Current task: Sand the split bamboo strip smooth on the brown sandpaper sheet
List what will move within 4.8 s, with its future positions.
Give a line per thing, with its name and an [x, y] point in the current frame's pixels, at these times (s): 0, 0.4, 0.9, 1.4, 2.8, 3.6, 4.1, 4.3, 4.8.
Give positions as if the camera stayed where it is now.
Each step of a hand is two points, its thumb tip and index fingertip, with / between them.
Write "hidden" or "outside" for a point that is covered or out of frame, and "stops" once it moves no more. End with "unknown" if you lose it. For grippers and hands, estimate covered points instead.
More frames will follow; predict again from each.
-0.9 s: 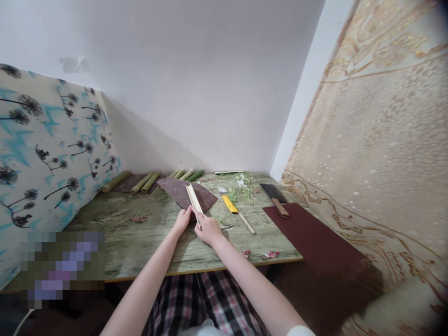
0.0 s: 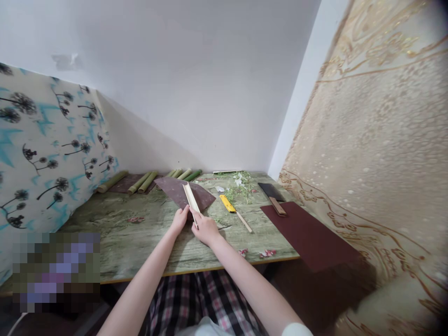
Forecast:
left hand: [189, 206]/[189, 214] [191, 207]/[191, 214] [189, 205]/[189, 213] [186, 204]/[188, 211] [188, 205]/[189, 213] [189, 205]/[190, 214] [187, 205]/[190, 206] stops

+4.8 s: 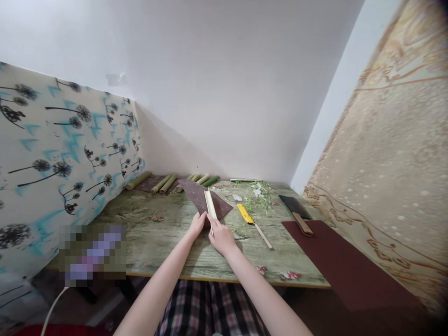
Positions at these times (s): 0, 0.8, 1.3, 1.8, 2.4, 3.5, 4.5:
right hand: [213, 232]/[208, 214] [212, 233]/[209, 213] [212, 233]/[209, 213] [212, 232]/[209, 213] [211, 231]/[210, 212] [213, 230]/[211, 212] [209, 233]/[207, 224]

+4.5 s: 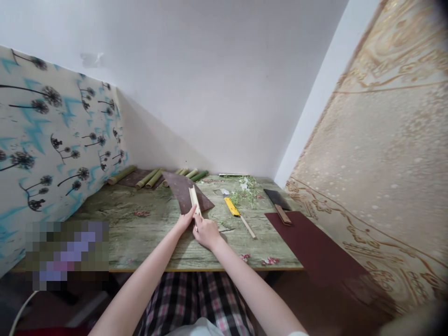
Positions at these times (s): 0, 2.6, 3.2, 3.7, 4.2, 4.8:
right hand: [196, 226]/[195, 217] [197, 224]/[195, 216] [197, 223]/[197, 208] [198, 223]/[203, 203] [198, 222]/[200, 203] [199, 223]/[192, 212]

